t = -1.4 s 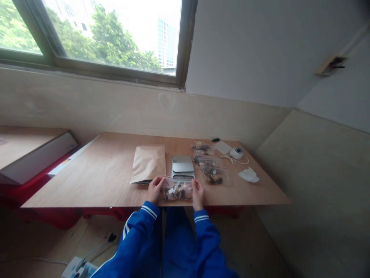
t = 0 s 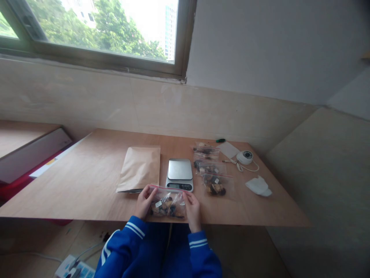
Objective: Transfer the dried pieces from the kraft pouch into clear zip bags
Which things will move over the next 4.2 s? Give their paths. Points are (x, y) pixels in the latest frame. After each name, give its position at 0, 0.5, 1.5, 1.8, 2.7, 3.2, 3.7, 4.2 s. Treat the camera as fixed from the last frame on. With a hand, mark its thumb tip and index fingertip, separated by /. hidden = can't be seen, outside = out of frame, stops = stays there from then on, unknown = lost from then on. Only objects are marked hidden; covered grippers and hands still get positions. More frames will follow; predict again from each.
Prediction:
clear zip bag of dried pieces: (168, 204) (168, 206) (166, 203) (164, 202) (163, 205) stops
left hand: (157, 189)/(157, 189) (156, 191)/(159, 193) (155, 191)/(157, 190) (155, 191)/(156, 191) (155, 194)/(158, 196) (156, 195)/(156, 196) (156, 195)/(157, 196) (159, 197)/(160, 195)
right hand: (184, 193)/(182, 193) (183, 194)/(185, 193) (177, 192)/(177, 190) (176, 191)/(176, 190) (174, 194)/(172, 191) (173, 195)/(173, 193) (173, 195)/(172, 194) (170, 196)/(169, 197)

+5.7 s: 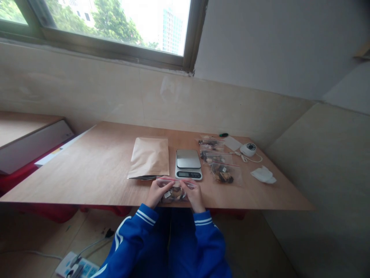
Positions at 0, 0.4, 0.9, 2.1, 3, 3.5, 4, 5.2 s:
clear zip bag of dried pieces: (174, 192) (174, 193) (179, 194) (222, 177) (221, 177) (222, 176) (222, 177) (177, 183)
left hand: (175, 182)/(176, 181) (175, 182)/(176, 183) (168, 177)/(171, 181) (166, 179)/(170, 182) (143, 176)/(144, 166) (140, 173)/(143, 168) (144, 124)/(144, 124) (170, 182)/(173, 185)
right hand: (181, 181)/(180, 182) (178, 182)/(178, 183) (189, 182)/(188, 183) (227, 175)/(231, 172) (227, 175)/(230, 172) (227, 175)/(230, 172) (227, 175)/(229, 172) (179, 177)/(176, 173)

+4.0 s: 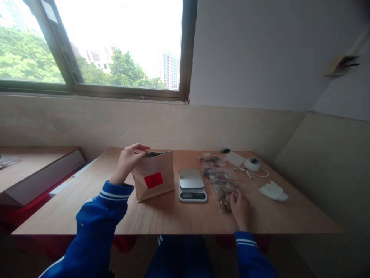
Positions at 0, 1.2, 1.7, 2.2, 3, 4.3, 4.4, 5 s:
clear zip bag of dried pieces: (229, 197) (180, 205) (156, 206) (157, 212) (176, 209) (159, 199) stops
left hand: (148, 150)/(148, 149) (172, 204)/(176, 207) (165, 204)/(166, 206) (165, 205)/(162, 215) unknown
right hand: (233, 194)/(236, 190) (181, 198)/(179, 194) (163, 210)/(162, 206) (163, 213)/(162, 217) (192, 200)/(191, 201) (156, 208)/(151, 201) (157, 208)/(151, 203) (159, 176)/(159, 169)

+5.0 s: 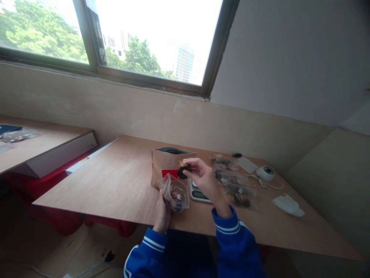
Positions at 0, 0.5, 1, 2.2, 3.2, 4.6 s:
left hand: (165, 188)/(174, 187) (165, 188)/(173, 190) (165, 189)/(172, 189) (167, 191)/(172, 187) (166, 190)/(173, 186) (173, 194)/(180, 189)
right hand: (185, 171)/(184, 164) (179, 150)/(173, 152) (183, 160)/(173, 157) (171, 205)/(165, 194) (173, 152)/(171, 145) (179, 197)/(177, 196)

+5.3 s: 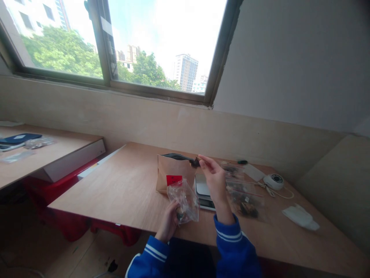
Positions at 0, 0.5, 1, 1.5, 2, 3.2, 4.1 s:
clear zip bag of dried pieces: (184, 203) (184, 204) (184, 203) (180, 200) (187, 199) (195, 207) (191, 201)
left hand: (181, 202)/(184, 197) (181, 201)/(184, 197) (180, 201)/(184, 198) (180, 210)/(183, 196) (183, 208)/(181, 198) (183, 203)/(185, 205) (181, 202)/(181, 203)
right hand: (200, 162)/(198, 157) (181, 161)/(176, 158) (189, 166)/(187, 156) (194, 195)/(189, 196) (188, 210)/(186, 198) (201, 209)/(202, 207) (191, 213)/(191, 210)

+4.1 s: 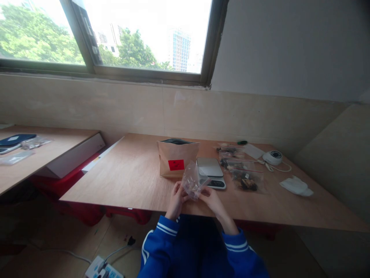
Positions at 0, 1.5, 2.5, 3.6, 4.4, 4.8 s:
clear zip bag of dried pieces: (194, 182) (193, 183) (194, 181) (200, 204) (142, 188) (140, 183)
left hand: (184, 184)/(185, 185) (183, 184)/(183, 186) (183, 184)/(184, 185) (187, 186)/(187, 189) (154, 190)/(153, 184) (148, 186)/(152, 183)
right hand: (194, 193)/(195, 190) (188, 140)/(189, 139) (209, 172)/(211, 165) (209, 193)/(202, 191) (246, 169)/(244, 166) (254, 174)/(253, 177)

